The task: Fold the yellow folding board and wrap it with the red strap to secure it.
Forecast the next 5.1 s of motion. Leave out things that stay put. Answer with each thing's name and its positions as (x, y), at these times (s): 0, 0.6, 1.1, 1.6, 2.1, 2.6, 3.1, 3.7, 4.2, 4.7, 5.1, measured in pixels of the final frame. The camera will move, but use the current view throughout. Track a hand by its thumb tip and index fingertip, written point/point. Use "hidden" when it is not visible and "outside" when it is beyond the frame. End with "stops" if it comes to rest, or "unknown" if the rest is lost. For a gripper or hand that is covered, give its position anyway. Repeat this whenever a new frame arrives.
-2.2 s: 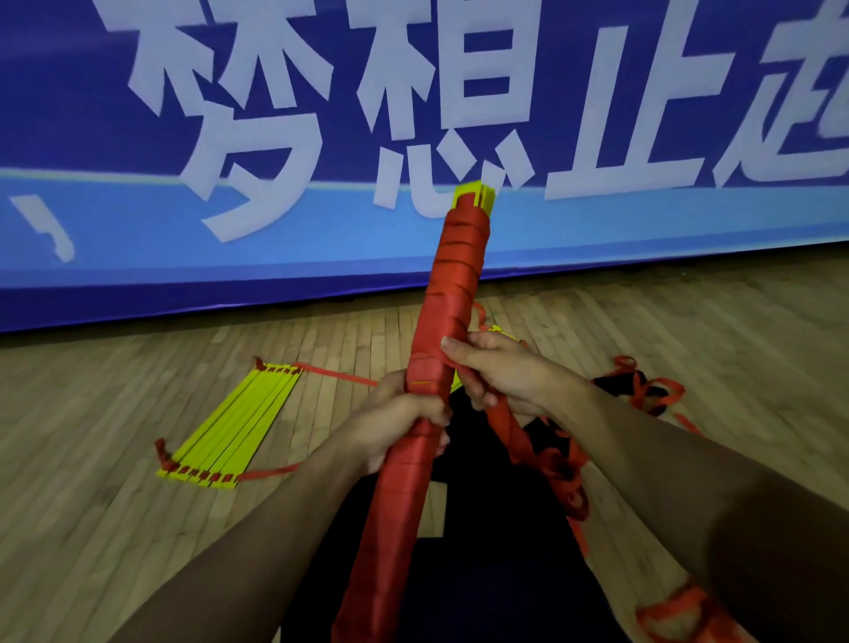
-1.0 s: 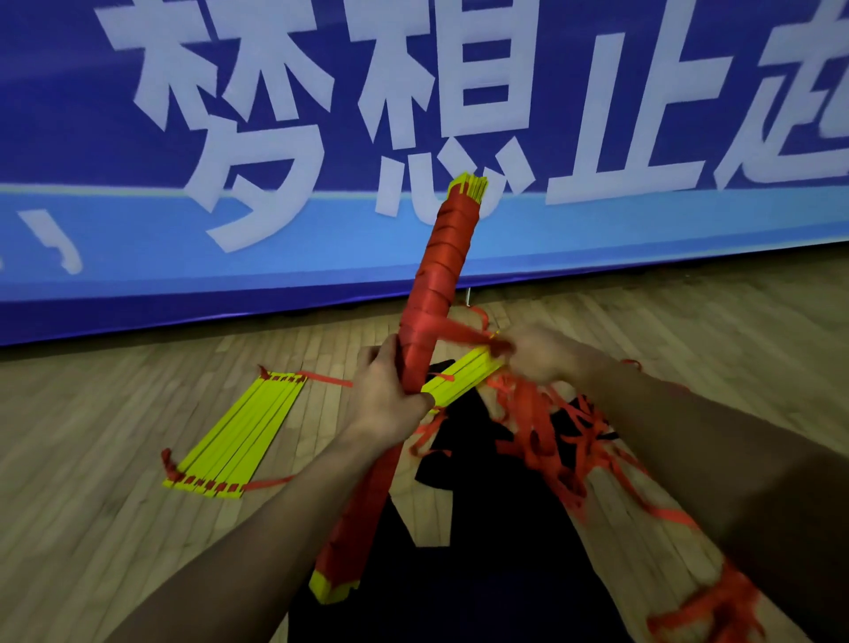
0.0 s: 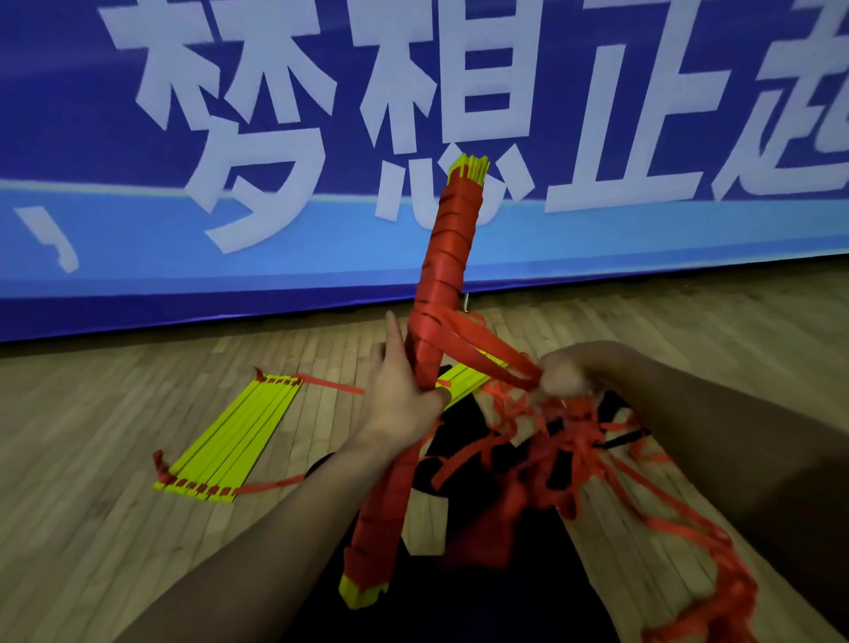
yellow folding board wrapped in red: (422, 369) (405, 376) (415, 382) (434, 358) (422, 362) (439, 371) (432, 377) (438, 365) (424, 354) (425, 354) (433, 344)
red strap: (511, 369) (474, 389) (505, 404) (498, 414) (517, 405) (504, 421) (494, 425) (499, 423) (493, 416) (493, 418) (499, 410)
left hand: (443, 388)/(398, 307) (416, 402)/(386, 311) (434, 403)/(424, 348) (437, 409)/(419, 366) (439, 401)/(432, 372) (454, 420)/(438, 373) (468, 420)/(412, 323) (455, 424)/(448, 401) (431, 404)/(443, 389) (426, 412)/(449, 395) (437, 396)/(428, 297)
right hand: (533, 412)/(552, 426) (422, 329)/(429, 355) (440, 334)/(458, 355) (437, 351)/(451, 365) (455, 331)/(475, 360) (444, 324)/(463, 364) (449, 336)/(459, 365) (453, 329)/(464, 362) (447, 326)/(451, 348) (439, 331)/(442, 346) (435, 368)/(442, 366)

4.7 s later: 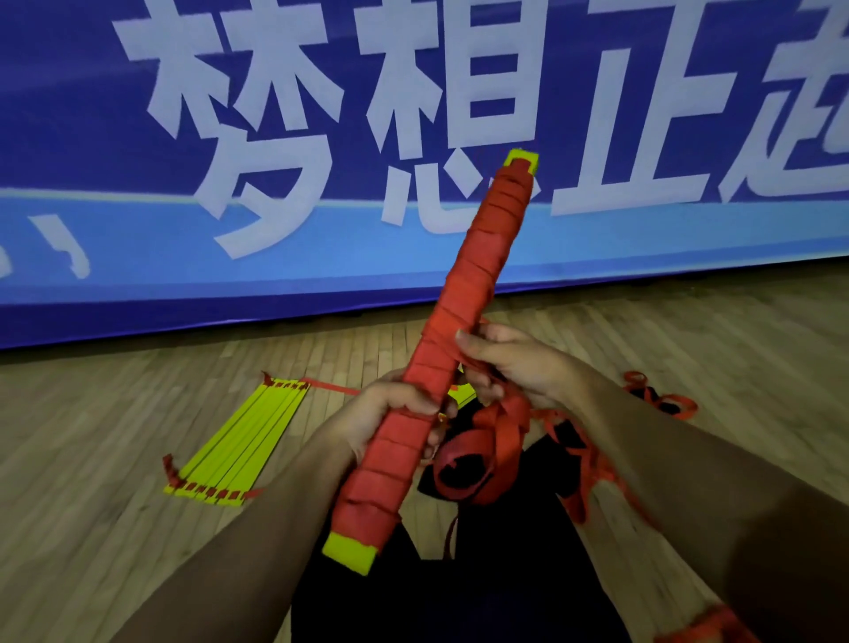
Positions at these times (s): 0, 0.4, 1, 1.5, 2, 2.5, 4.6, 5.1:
yellow folding board wrapped in red: (436, 358) (444, 348) (412, 333) (419, 330) (418, 333) (444, 337) (451, 313) (440, 403)
red strap: (504, 422) (510, 414) (542, 308) (460, 343) (518, 413) (508, 429) (503, 401) (510, 446)
left hand: (438, 416)/(461, 399) (448, 400)/(438, 302) (412, 382)/(402, 288) (416, 383)/(411, 287) (419, 384)/(388, 328) (454, 380)/(449, 361) (442, 350)/(428, 326) (450, 432)/(412, 400)
right hand: (450, 336)/(453, 350) (445, 372)/(453, 370) (591, 306)/(599, 299) (434, 285)/(430, 313) (443, 324)/(444, 347) (466, 300)/(474, 352) (453, 311)/(452, 347) (451, 359)/(451, 406)

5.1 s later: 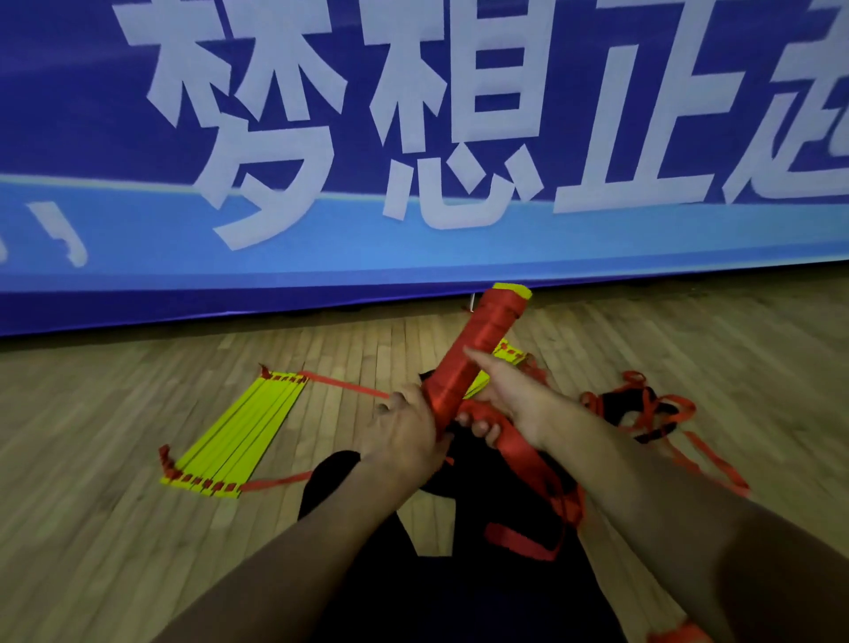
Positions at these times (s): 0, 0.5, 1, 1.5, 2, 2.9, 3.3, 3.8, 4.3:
yellow folding board wrapped in red: (440, 400) (402, 450) (418, 453) (433, 431) (435, 421) (413, 449) (438, 433) (434, 422) (423, 420)
red strap: (511, 444) (531, 455) (534, 447) (530, 450) (522, 446) (519, 434) (532, 445) (532, 432) (524, 422)
left hand: (449, 430)/(411, 396) (450, 433)/(443, 417) (459, 417)/(441, 399) (467, 420)/(430, 402) (462, 426)/(424, 380) (459, 419)/(461, 406) (476, 407)/(436, 399) (472, 422)/(423, 394) (457, 411)/(429, 389)
right hand: (452, 355)/(451, 403) (440, 370)/(454, 405) (445, 368)/(461, 407) (444, 367)/(467, 406) (442, 349)/(464, 393) (441, 364)/(459, 388) (451, 355)/(474, 387) (443, 341)/(465, 383) (454, 334)/(467, 379)

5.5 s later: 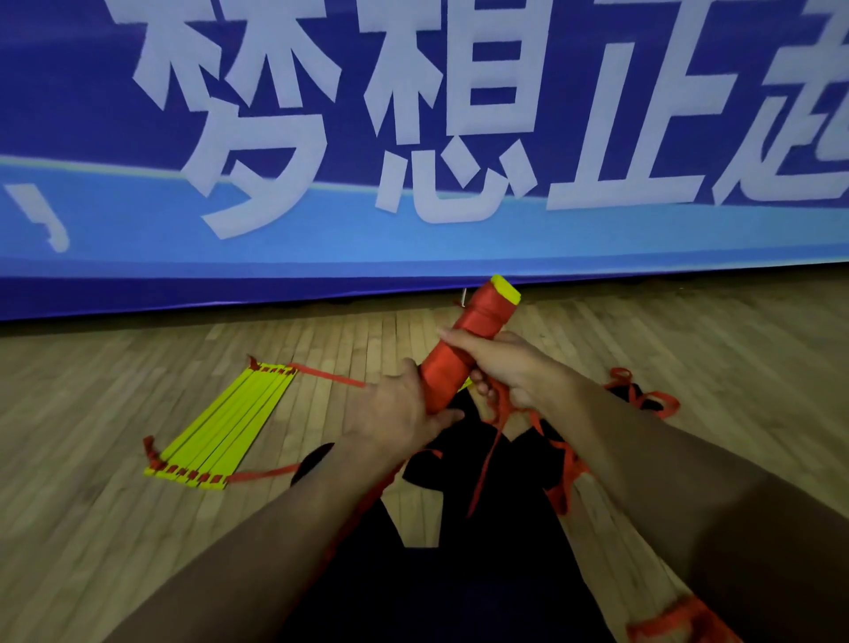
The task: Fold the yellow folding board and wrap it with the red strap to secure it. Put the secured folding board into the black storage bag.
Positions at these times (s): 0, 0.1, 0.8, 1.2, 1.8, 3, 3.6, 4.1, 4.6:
yellow folding board wrapped in red: (422, 408) (405, 436) (389, 439) (388, 449) (404, 450) (454, 461) (455, 466) (452, 373) (453, 458)
red strap: (501, 404) (509, 416) (496, 401) (501, 404) (468, 356) hidden hidden hidden hidden
black storage bag: (454, 444) (454, 444) (454, 444) (454, 444) (454, 444) (454, 444) (454, 424) (430, 405) (433, 441)
left hand: (462, 408)/(412, 382) (460, 402)/(408, 386) (442, 405)/(444, 394) (453, 392)/(417, 383) (456, 396)/(448, 398) (430, 466)/(430, 468) (442, 449)/(443, 446) (417, 382)/(417, 383) (416, 472)/(412, 466)
right hand: (434, 329)/(457, 357) (439, 335)/(458, 359) (435, 327)/(445, 353) (438, 331)/(461, 353) (449, 335)/(461, 347) (440, 405)/(445, 418) (444, 419)/(448, 437) (441, 323)/(444, 328) (432, 427)/(441, 426)

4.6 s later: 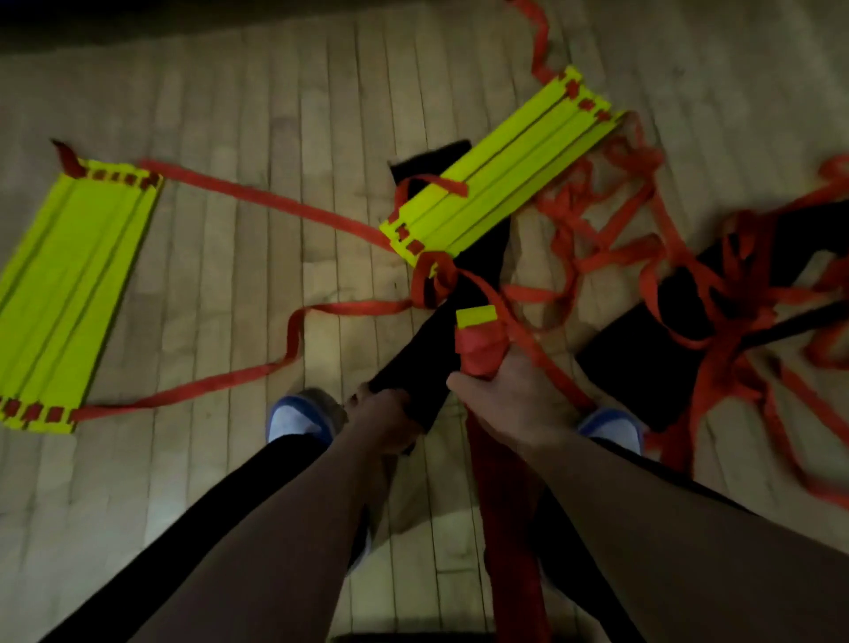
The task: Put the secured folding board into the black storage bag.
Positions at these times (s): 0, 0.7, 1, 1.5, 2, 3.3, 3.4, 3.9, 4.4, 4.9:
yellow folding board wrapped in red: (504, 471) (476, 463) (561, 485) (513, 560) (499, 569) (523, 517) (540, 506) (506, 496) (509, 511) (508, 485)
black storage bag: (444, 318) (427, 335) (428, 335) (443, 282) (425, 263) (432, 267) (463, 287) (488, 302) (476, 275) (438, 274)
left hand: (414, 428)/(407, 398) (425, 333)/(424, 362) (357, 351)/(357, 369) (387, 234)/(404, 272) (385, 228)/(387, 247) (327, 208)/(365, 230) (417, 242)/(448, 271) (481, 275)/(498, 271) (504, 342)/(511, 342) (377, 292)/(392, 329)
right hand: (448, 376)/(471, 371) (411, 370)/(431, 374) (467, 334)/(478, 339) (347, 465)/(356, 290) (343, 501)/(400, 241) (389, 401)/(406, 381) (408, 384)/(431, 360) (431, 367)/(440, 366) (472, 323)/(479, 325) (473, 317)/(453, 341)

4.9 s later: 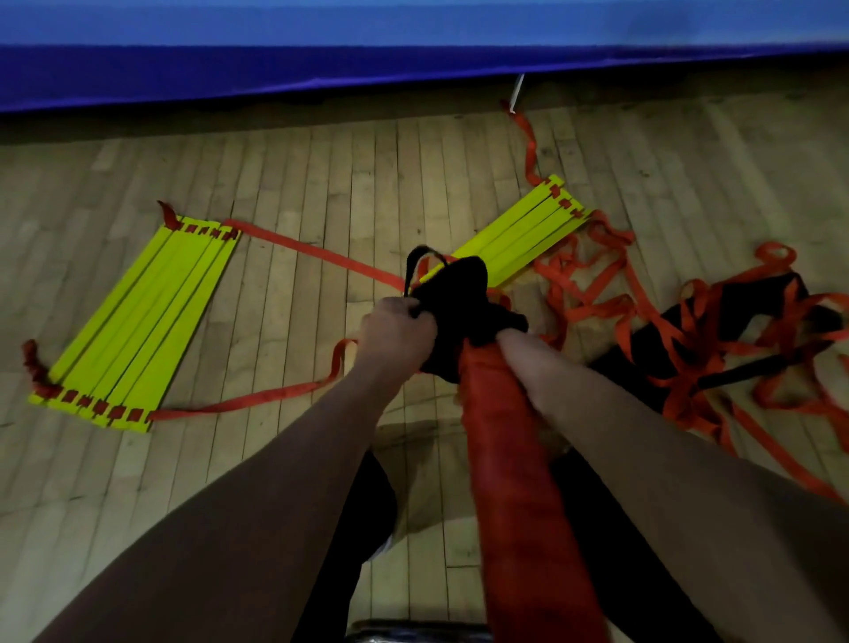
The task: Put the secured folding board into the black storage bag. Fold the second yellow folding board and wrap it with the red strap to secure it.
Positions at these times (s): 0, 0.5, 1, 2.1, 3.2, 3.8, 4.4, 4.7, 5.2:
yellow folding board wrapped in red: (507, 444) (512, 169) outside hidden hidden hidden hidden hidden hidden
black storage bag: (459, 312) (453, 290) (175, 252) (151, 540) stops
yellow slatted folding board: (142, 322) (142, 322) (142, 322) (142, 322) (211, 336) (218, 340) (222, 336) (269, 347) (294, 337)
left hand: (428, 313)/(438, 333) (455, 115)/(456, 116) unknown
right hand: (486, 334)/(472, 348) (552, 158)/(543, 190) unknown

